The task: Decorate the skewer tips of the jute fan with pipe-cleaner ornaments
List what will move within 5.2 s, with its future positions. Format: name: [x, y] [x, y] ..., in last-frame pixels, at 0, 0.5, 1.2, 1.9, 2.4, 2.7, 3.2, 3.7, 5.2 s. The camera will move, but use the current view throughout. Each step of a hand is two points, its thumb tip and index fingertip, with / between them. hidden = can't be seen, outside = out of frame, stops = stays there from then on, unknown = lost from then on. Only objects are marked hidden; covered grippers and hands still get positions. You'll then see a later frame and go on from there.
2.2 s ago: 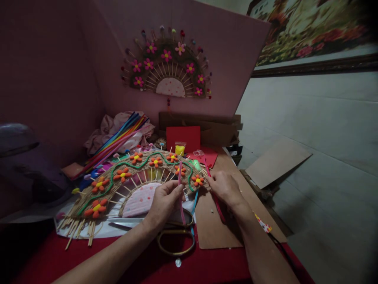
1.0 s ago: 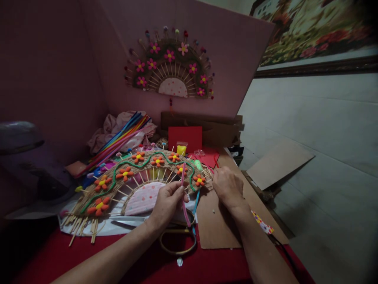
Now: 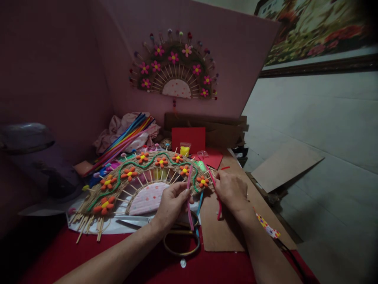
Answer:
short light pink pipe cleaner: [188, 196] [190, 195] [191, 199] [198, 186] [194, 176] [203, 170] [203, 167] [202, 166] [199, 166]
hot pink pipe cleaner: [217, 196] [214, 197] [213, 204] [211, 213] stops
left hand: [194, 188]/[194, 187] [196, 191]/[195, 187] [198, 194]/[191, 181] [198, 195]/[192, 187] [195, 193]/[188, 191] [196, 192]/[190, 193] [193, 192]/[189, 192] [192, 192]/[191, 191] [191, 197]/[192, 203]
right hand: [217, 178]/[218, 178] [207, 170]/[208, 178] [187, 187]/[191, 193] [199, 173]/[202, 180] [188, 185]/[192, 188] [193, 178]/[199, 183] [189, 181]/[190, 185] [190, 179]/[191, 185] [188, 181]/[191, 189]

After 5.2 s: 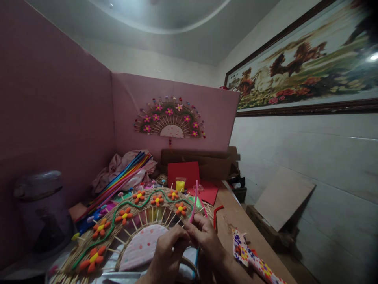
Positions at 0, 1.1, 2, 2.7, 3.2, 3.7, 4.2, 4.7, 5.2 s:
short light pink pipe cleaner: [194, 204] [208, 199] hidden hidden hidden hidden hidden hidden hidden
left hand: [189, 239]/[190, 247] [186, 247]/[194, 247] [191, 246]/[196, 250] [192, 247]/[196, 255] [192, 245]/[195, 254] [192, 247]/[196, 252] [193, 250]/[195, 259] [193, 248]/[193, 261] [192, 249]/[195, 262]
right hand: [184, 221]/[188, 230] [208, 210]/[212, 221] [199, 213]/[196, 214] [192, 225]/[194, 230] [193, 229]/[193, 235] [195, 231]/[195, 236] [194, 234]/[193, 242] [191, 242]/[188, 249] [191, 240]/[193, 249]

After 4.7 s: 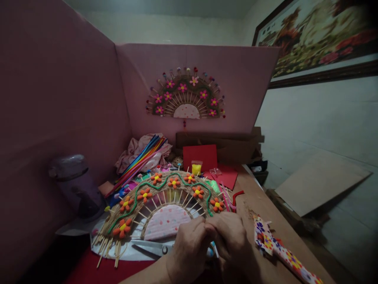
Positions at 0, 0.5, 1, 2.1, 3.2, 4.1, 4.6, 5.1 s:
bundle of colorful pipe cleaners: [141, 158] [141, 158] [141, 158] [141, 158] [146, 153] [166, 152] [188, 186] [185, 183]
left hand: [211, 234]/[211, 244] [211, 234]/[213, 245] [209, 230]/[209, 237] [191, 189]/[190, 194] [146, 153]/[144, 154] [174, 152]/[176, 151] [205, 193]/[208, 190] [201, 191]/[201, 191]
right hand: [210, 227]/[207, 233] [209, 225]/[211, 233] [211, 221]/[214, 233] [208, 224]/[212, 234] [185, 269]/[203, 267] [219, 208]/[218, 209] [221, 198]/[220, 191] [226, 199]/[223, 195]

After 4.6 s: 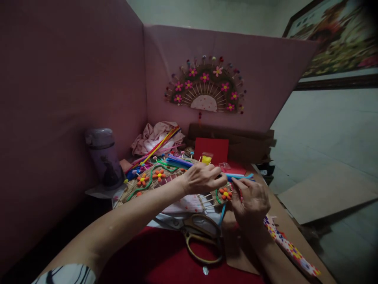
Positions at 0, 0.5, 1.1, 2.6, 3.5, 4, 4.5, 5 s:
bundle of colorful pipe cleaners: [204, 170] [200, 167] [197, 167] [155, 144] stops
long dark blue pipe cleaner: hidden hidden hidden [262, 145] [247, 175] [291, 185] [299, 207] [284, 214]
left hand: [219, 178]/[222, 176] [215, 176]/[214, 177] [212, 176]/[213, 175] [180, 141]/[181, 139] [210, 197]/[212, 204] [209, 200]/[214, 203] [211, 201]/[215, 204] [210, 205]/[215, 206]
right hand: [233, 185]/[233, 178] [237, 186]/[234, 183] [237, 186]/[232, 179] [241, 179]/[243, 180] [213, 194]/[214, 198] [216, 199]/[215, 198] [216, 201]/[214, 202] [217, 204]/[215, 204]

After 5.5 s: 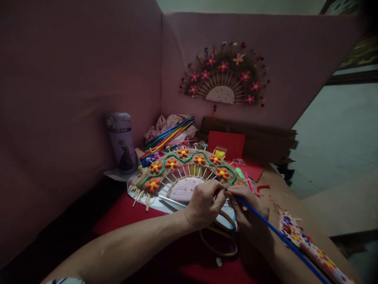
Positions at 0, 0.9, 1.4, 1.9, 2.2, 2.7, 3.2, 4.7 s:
long dark blue pipe cleaner: [285, 239] [262, 169] [320, 154] [282, 168] [297, 168] [301, 173] [320, 183] [287, 178]
left hand: [224, 191]/[227, 194] [234, 198]/[236, 204] [227, 191]/[226, 198] [228, 191]/[229, 194] [229, 191]/[229, 196] [227, 191]/[230, 195] [227, 193]/[230, 197] [227, 195]/[229, 200]
right hand: [229, 196]/[228, 194] [234, 192]/[233, 197] [231, 189]/[229, 198] [235, 185]/[236, 198] [234, 186]/[237, 199] [236, 186]/[237, 198] [234, 188]/[233, 196] [232, 195]/[233, 199]

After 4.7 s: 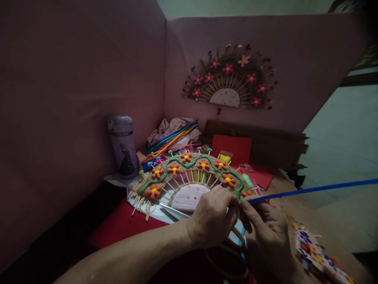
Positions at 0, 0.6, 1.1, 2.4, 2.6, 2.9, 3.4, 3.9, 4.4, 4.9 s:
long dark blue pipe cleaner: [307, 190] [304, 243] [315, 220] [315, 199] [317, 213] [326, 224] [359, 217] [369, 215] [333, 209] outside
left hand: [235, 206]/[237, 212] [230, 203]/[233, 208] [234, 201]/[235, 208] [235, 202]/[235, 209] [234, 200]/[235, 205] [236, 201]/[236, 210] [231, 198]/[234, 205] [235, 201]/[237, 210] stops
right hand: [240, 206]/[242, 210] [237, 211]/[234, 209] [239, 205]/[239, 207] [244, 203]/[243, 212] [240, 205]/[241, 209] [243, 201]/[244, 210] [242, 197]/[240, 205] [242, 198]/[241, 209] [242, 196]/[239, 206] [243, 196]/[240, 209]

